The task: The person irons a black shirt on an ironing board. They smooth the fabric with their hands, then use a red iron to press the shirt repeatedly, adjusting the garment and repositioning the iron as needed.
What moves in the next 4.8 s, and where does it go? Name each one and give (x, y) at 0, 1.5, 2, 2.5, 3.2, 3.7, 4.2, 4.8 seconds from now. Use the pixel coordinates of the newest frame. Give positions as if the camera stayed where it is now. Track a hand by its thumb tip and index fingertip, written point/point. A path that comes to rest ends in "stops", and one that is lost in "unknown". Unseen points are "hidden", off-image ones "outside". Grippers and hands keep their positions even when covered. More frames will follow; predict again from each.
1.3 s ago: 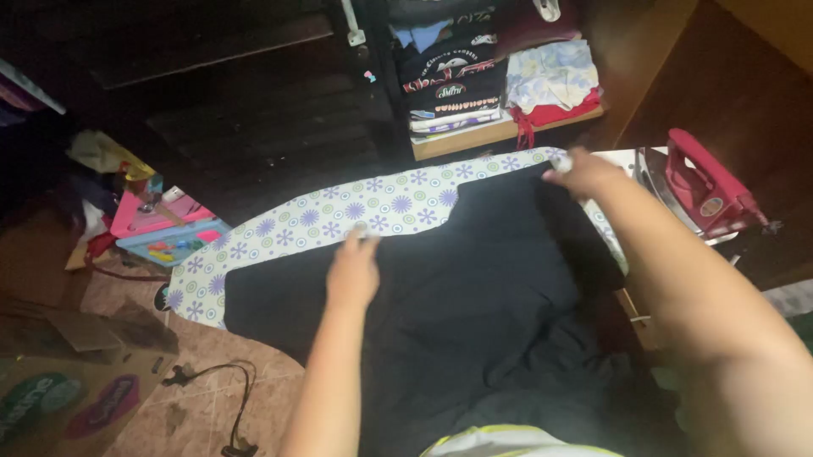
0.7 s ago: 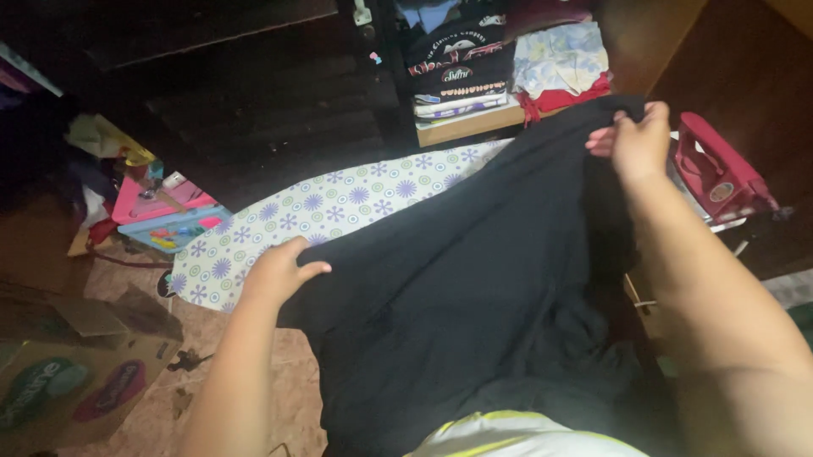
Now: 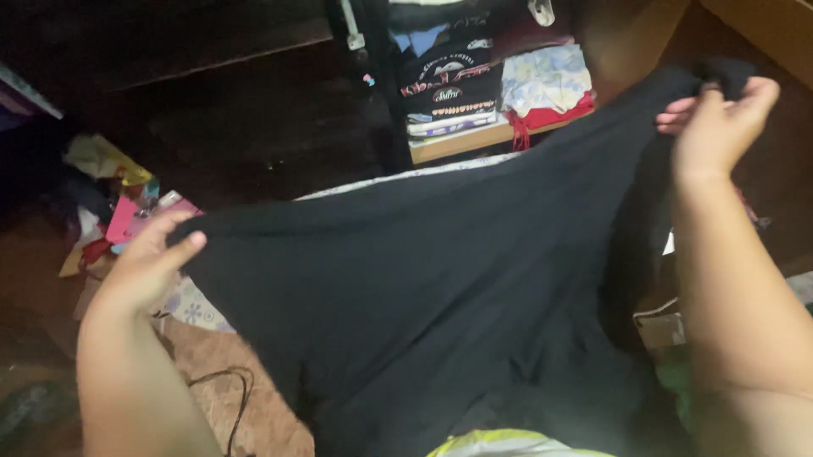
black shirt: (464, 286) (457, 288) (452, 294) (448, 303) (433, 284) (405, 275) (410, 292) (389, 285)
left hand: (201, 237)/(203, 221) (322, 326)/(293, 300) (264, 369)/(268, 358) (253, 378)/(253, 396) (263, 229)/(258, 234) (188, 211)/(181, 213) (228, 226)/(223, 229) (205, 224)/(199, 225)
right hand: (714, 87)/(737, 86) (606, 269)/(611, 239) (633, 302)/(635, 299) (647, 308)/(670, 315) (560, 171)/(572, 166) (555, 117)/(562, 110) (519, 152)/(536, 136) (490, 122)/(490, 126)

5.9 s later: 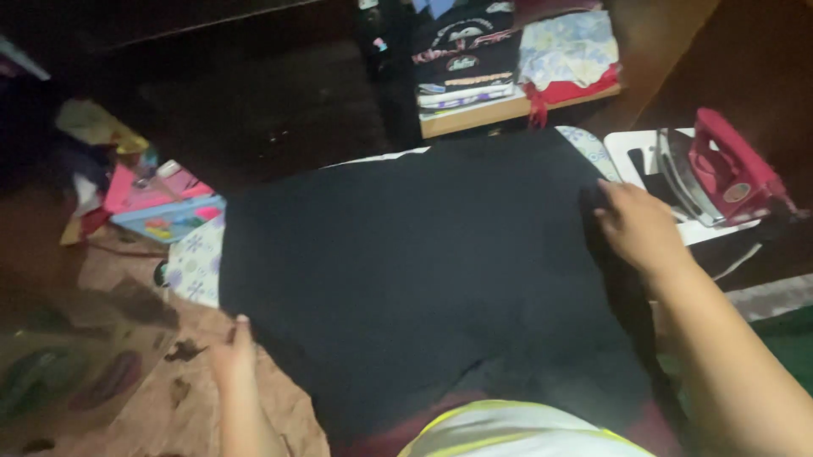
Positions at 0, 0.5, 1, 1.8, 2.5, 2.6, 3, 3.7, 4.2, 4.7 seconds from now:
left hand: (246, 316)/(235, 335) (229, 341)/(232, 340) (295, 379)/(318, 385) (277, 422)/(260, 387) (396, 277)/(369, 249) (365, 272)/(337, 250) (225, 301)/(214, 317) (220, 309)/(217, 324) (243, 328)/(247, 337) (400, 264)/(388, 238)
right hand: (600, 217)/(608, 196) (646, 289)/(643, 287) (626, 357)/(657, 379) (692, 412)/(700, 407) (549, 235)/(552, 206) (550, 236)/(553, 207) (548, 235)/(552, 203) (617, 239)/(625, 218) (621, 295)/(618, 290) (531, 246)/(538, 220)

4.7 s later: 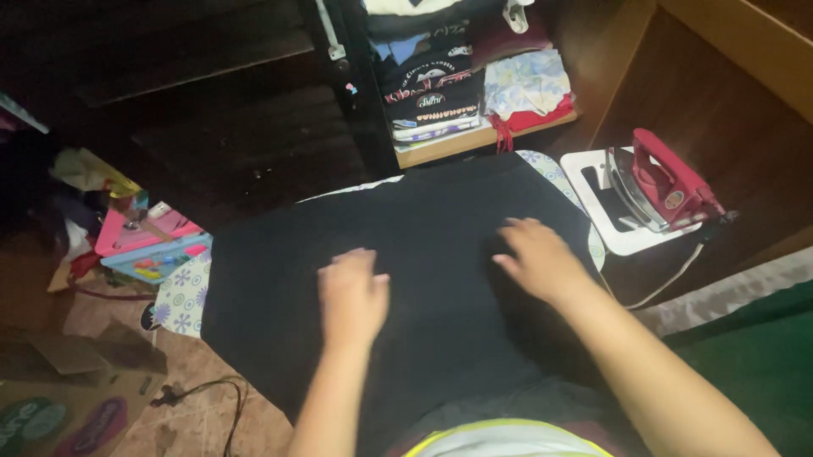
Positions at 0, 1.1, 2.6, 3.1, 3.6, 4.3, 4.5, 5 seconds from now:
red iron: (658, 183) (658, 183) (658, 183) (658, 183) (658, 183) (584, 173) (523, 226) (498, 243)
left hand: (378, 279)/(366, 255) (413, 230)/(403, 206) (287, 225)/(264, 216) (335, 255)/(311, 235) (248, 303)/(226, 293) (278, 260)/(255, 251) stops
right hand: (498, 255)/(504, 231) (443, 227)/(440, 200) (489, 193)/(502, 170) (493, 191)/(502, 162) (641, 137)/(682, 105) (589, 166)/(602, 152) (517, 211)/(526, 190) (467, 230)/(490, 221)

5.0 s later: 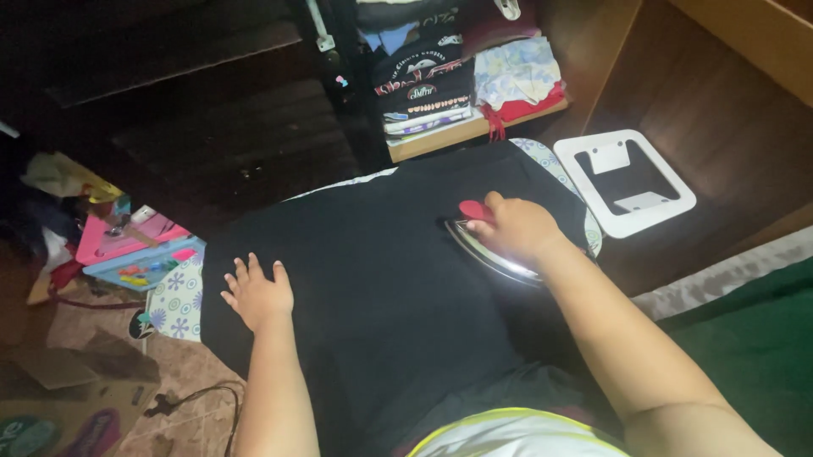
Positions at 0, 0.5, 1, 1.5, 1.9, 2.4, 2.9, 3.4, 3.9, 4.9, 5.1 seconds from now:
red iron: (499, 239) (510, 230) (547, 200) (538, 205) (532, 212) (533, 210) (535, 205) (541, 194) (545, 189) (558, 191) (560, 190)
right hand: (468, 227)/(490, 217) (487, 204)/(513, 209) (526, 181)/(552, 178) (517, 200)/(539, 186) (504, 203)/(527, 193) (509, 199)/(529, 190) (511, 194)/(531, 185) (514, 183)/(536, 174) (523, 176)/(544, 170) (532, 177)/(553, 170) (534, 175)/(555, 169)

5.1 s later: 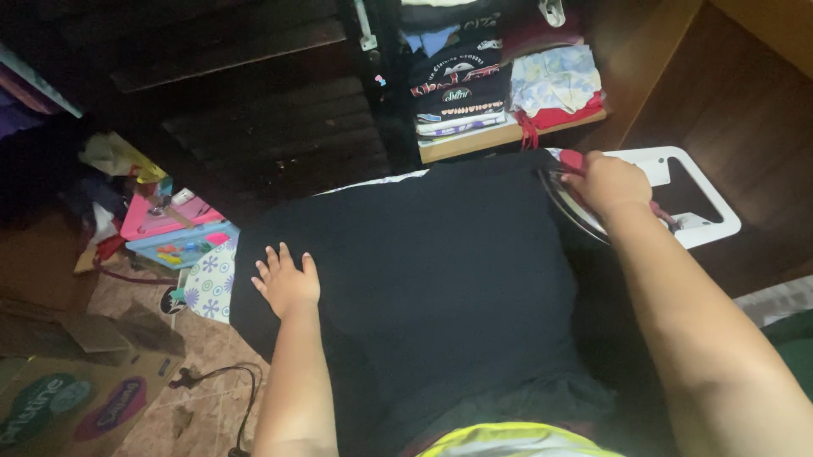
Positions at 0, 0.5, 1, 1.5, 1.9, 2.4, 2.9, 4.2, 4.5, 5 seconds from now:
red iron: (591, 196) (589, 182) (543, 229) (535, 247) (536, 240) (543, 224) (537, 207) (544, 209) stops
right hand: (565, 179)/(587, 175) (564, 177)/(597, 172) (524, 229)/(548, 215) (510, 247)/(531, 229) (513, 238)/(534, 223) (515, 207)/(542, 199) (514, 198)/(535, 191) (518, 202)/(538, 192) stops

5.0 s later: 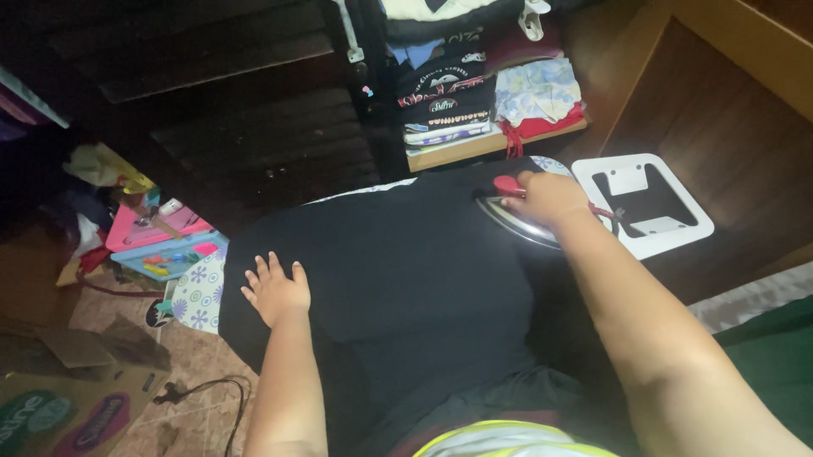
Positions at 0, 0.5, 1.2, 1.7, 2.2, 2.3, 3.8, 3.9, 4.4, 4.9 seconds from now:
right hand: (505, 201)/(525, 193) (507, 200)/(526, 193) (506, 196)/(525, 190) (507, 194)/(527, 187) (509, 192)/(528, 186) (508, 193)/(528, 187) (508, 196)/(528, 189) (508, 197)/(528, 190) (511, 191)/(531, 186) (502, 217)/(519, 203)

